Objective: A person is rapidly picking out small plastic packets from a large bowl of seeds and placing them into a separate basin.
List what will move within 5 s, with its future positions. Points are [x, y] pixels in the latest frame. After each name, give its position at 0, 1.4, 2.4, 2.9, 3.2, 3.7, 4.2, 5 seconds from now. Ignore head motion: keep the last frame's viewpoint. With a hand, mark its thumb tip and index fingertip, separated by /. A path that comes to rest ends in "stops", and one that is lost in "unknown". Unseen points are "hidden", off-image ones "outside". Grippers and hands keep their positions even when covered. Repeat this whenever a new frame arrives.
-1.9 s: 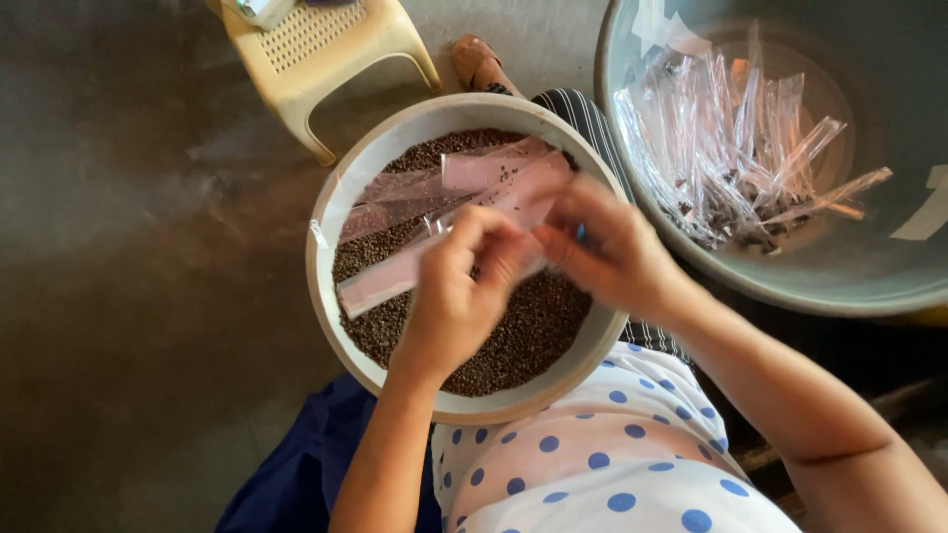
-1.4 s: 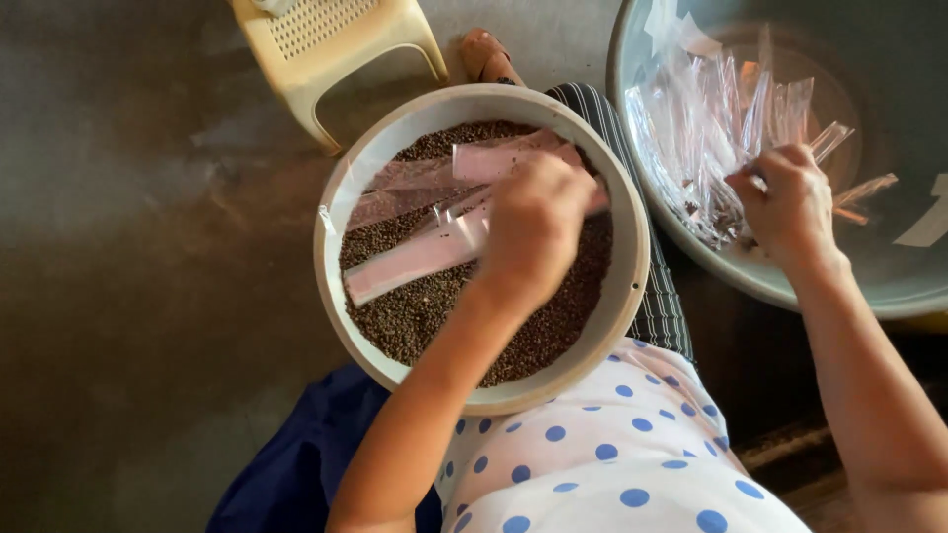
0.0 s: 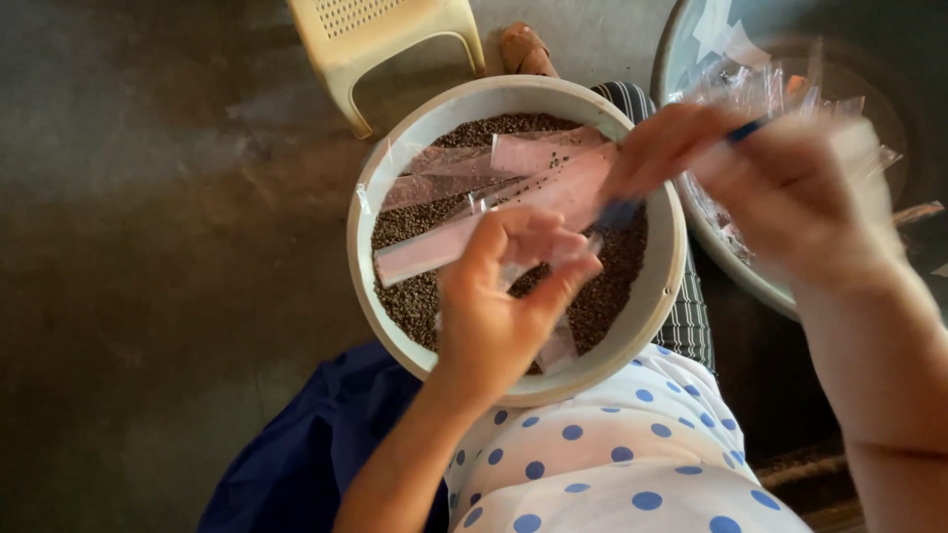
small blue scoop: [674, 175] [634, 203] [831, 176] [516, 241] [551, 243] [689, 156] [833, 98] [615, 235]
clear plastic packet: [551, 281] [579, 230] hidden hidden hidden hidden hidden hidden
clear plastic packet: hidden hidden hidden [510, 281] [500, 290] [546, 251] [723, 110] [562, 225]
left hand: [597, 273]/[561, 225] [573, 251]/[562, 230] [610, 199]/[616, 189] [537, 285]/[470, 249] [533, 306]/[487, 290] [589, 244]/[571, 225] [589, 241]/[601, 257] [568, 211]/[573, 194]
right hand: [678, 177]/[652, 196] [575, 231]/[577, 228] [811, 170]/[786, 173] [532, 280]/[512, 267] [541, 246]/[539, 267] [668, 181]/[641, 159] [757, 117]/[727, 139] [566, 246]/[570, 229]

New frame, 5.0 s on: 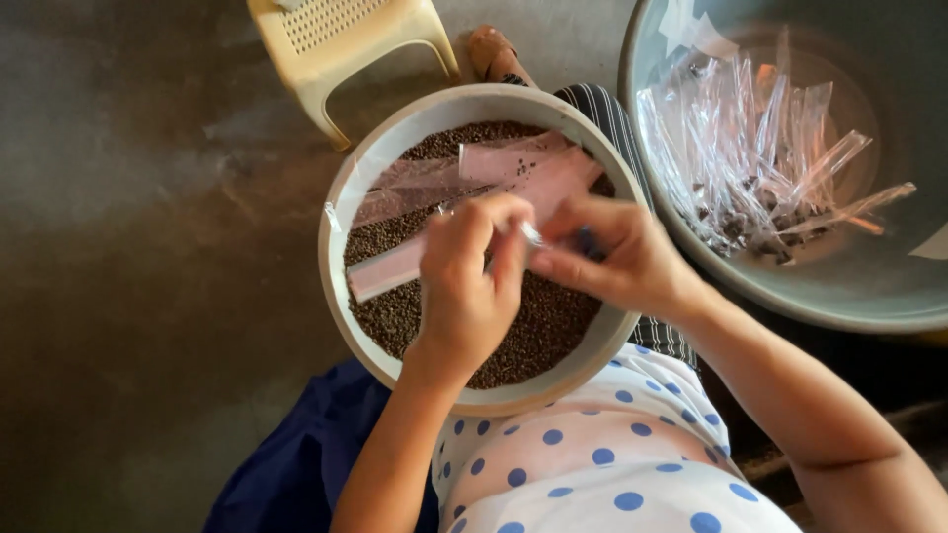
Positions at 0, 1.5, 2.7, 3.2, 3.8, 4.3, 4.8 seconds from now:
small blue scoop: [585, 241] hidden [527, 248] [598, 323] [569, 241] [597, 237] [780, 174]
clear plastic packet: hidden [497, 237] [485, 234] [487, 256] [512, 239] [545, 241] [724, 125]
left hand: [532, 223]/[534, 206] [515, 246]/[489, 228] [468, 276]/[435, 243] [448, 210]/[451, 199] [506, 230]/[508, 219] [520, 210]/[520, 222] [526, 290]/[538, 297]
right hand: [538, 255]/[541, 237] [505, 260]/[477, 231] [523, 282]/[499, 267] [565, 295]/[566, 300] [532, 255]/[540, 249] [555, 242]/[546, 239] [766, 178]/[772, 165]

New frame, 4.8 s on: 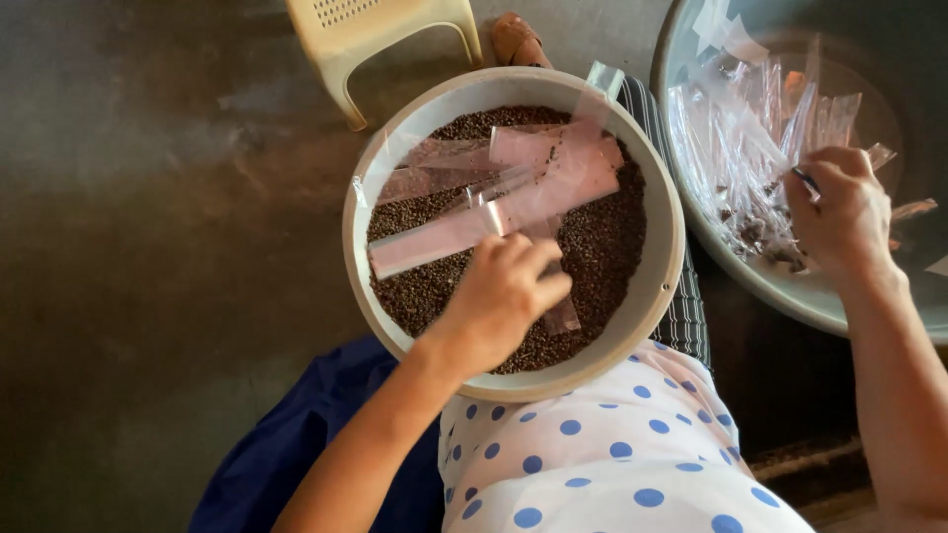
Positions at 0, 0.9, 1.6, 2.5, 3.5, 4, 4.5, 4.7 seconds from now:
small blue scoop: [804, 179] [655, 240] [512, 226] hidden [591, 233] [615, 257] hidden hidden
clear plastic packet: hidden [490, 180] [477, 269] [577, 200] [546, 230] [549, 215] hidden hidden
pile of filled clear packets: [755, 160] [755, 160] [755, 160] [755, 160] [755, 160] [755, 160] [755, 160] [780, 144]
left hand: [546, 276]/[558, 283] [381, 150]/[366, 123] [523, 293]/[450, 267] [595, 252]/[551, 177] [540, 206]/[548, 199] [520, 193]/[524, 203] [541, 246]/[532, 227] [519, 249]/[519, 240]
right hand: [790, 182]/[797, 169] [624, 250]/[619, 223] [514, 249]/[496, 244] [578, 244]/[572, 214] [557, 234]/[562, 230] [572, 261]/[566, 258] [737, 215]/[749, 206] [686, 205]/[679, 171]

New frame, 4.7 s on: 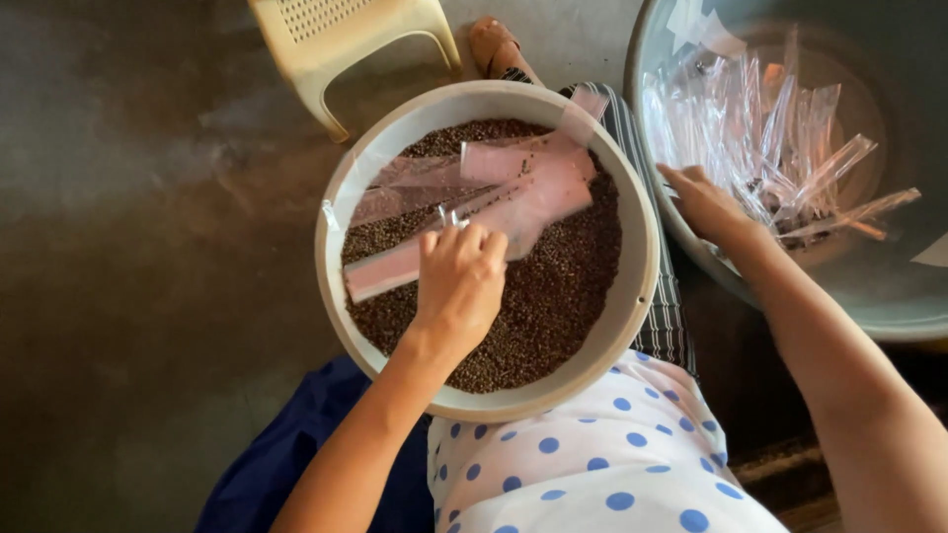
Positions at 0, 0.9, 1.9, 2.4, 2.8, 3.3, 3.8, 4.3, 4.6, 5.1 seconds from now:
small blue scoop: hidden [761, 142] [529, 250] [541, 245] [553, 240] [564, 223] [573, 210] [566, 245] [694, 183] [677, 198]
clear plastic packet: hidden hidden [467, 334] [428, 302] [475, 281] [480, 208] [524, 239] [487, 207] [595, 133] hidden
pile of filled clear packets: [741, 148] [733, 176] stops
left hand: [496, 262]/[496, 253] [575, 170]/[580, 161] [501, 348]/[464, 340] [438, 291]/[399, 261] [553, 327]/[481, 180] [482, 244]/[491, 210] [511, 246]/[507, 226] [452, 190]/[459, 194] [449, 152]/[445, 143] [498, 195]/[486, 158]
right hand: [668, 204]/[660, 171] [729, 135]/[714, 134] [525, 223]/[521, 252] [538, 281]/[503, 273] [495, 267]/[506, 263] [557, 268]/[545, 254] [530, 246]/[536, 231] [531, 251]/[526, 244] [672, 185]/[665, 184] [697, 151]/[683, 141]

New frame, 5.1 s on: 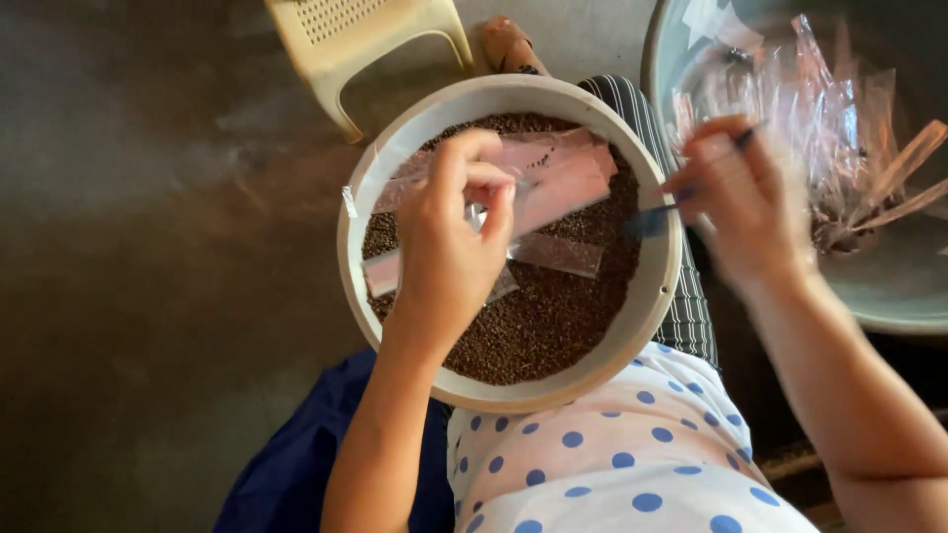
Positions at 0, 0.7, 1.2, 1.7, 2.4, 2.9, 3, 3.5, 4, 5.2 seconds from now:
small blue scoop: [686, 192] [510, 227] [552, 222] [574, 250] [665, 252] [582, 188] [572, 205] [591, 226] [732, 183] [543, 245]
clear plastic packet: [496, 222] [434, 306] [501, 325] [512, 274] [527, 231] [533, 223] [519, 234] [529, 229] [649, 125] hidden
left hand: [508, 190]/[496, 153] [493, 348]/[405, 317] [540, 332]/[501, 320] [570, 315]/[531, 215] [471, 214]/[496, 202] [503, 234]/[532, 245] [492, 222]/[515, 225] [538, 267]/[532, 247] [517, 226]/[520, 219] [516, 321]/[485, 306]
right hand: [706, 145]/[691, 136] [506, 254]/[498, 259] [544, 192]/[538, 222] [577, 272]/[569, 244] [621, 261]/[623, 269] [535, 195]/[557, 193] [526, 203]/[547, 212] [531, 243]/[535, 213] [713, 185]/[707, 180] [540, 207]/[536, 237]

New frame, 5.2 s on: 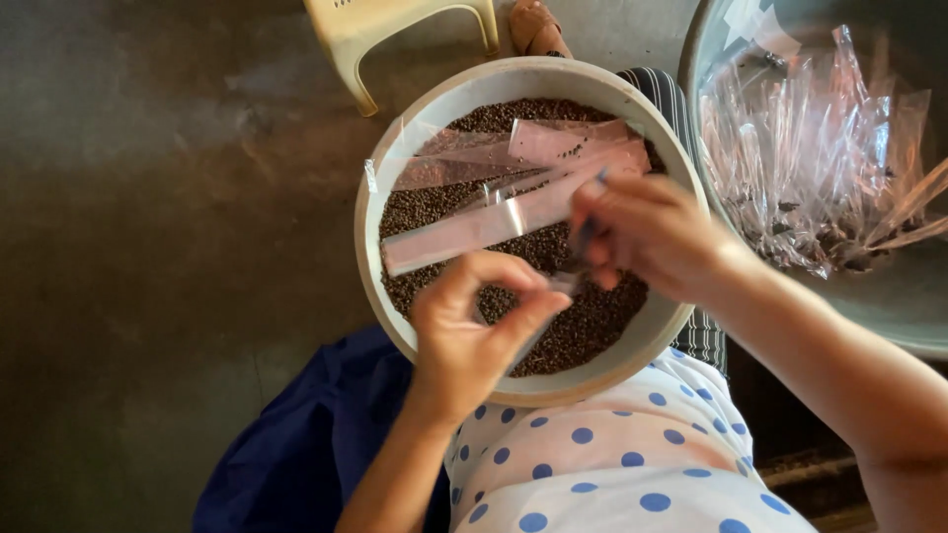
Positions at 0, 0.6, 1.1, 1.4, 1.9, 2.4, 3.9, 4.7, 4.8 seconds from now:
small blue scoop: [587, 232] [661, 221] [752, 207] [705, 198] [646, 186] [647, 268] [620, 206] [606, 317] [604, 331]
clear plastic packet: [551, 284] [568, 233] [600, 198] [596, 224] [599, 218] [514, 171] hidden hidden hidden
clear plastic packet: hidden hidden hidden hidden hidden hidden [538, 303] [573, 228] [535, 260]
left hand: [564, 304]/[536, 285] [600, 219]/[551, 170] [542, 208]/[547, 195] [541, 236]/[567, 224] [583, 245]/[580, 227] [454, 92]/[460, 92] [586, 313]/[553, 295] [506, 202]/[529, 188] [511, 202]/[517, 183]
right hand: [589, 193]/[580, 223] [552, 281]/[552, 260] [666, 209]/[680, 229] [602, 236]/[584, 203] [591, 221]/[595, 217] [613, 256]/[612, 257] [621, 167]/[606, 201] [702, 256]/[665, 224] [601, 312]/[568, 299]

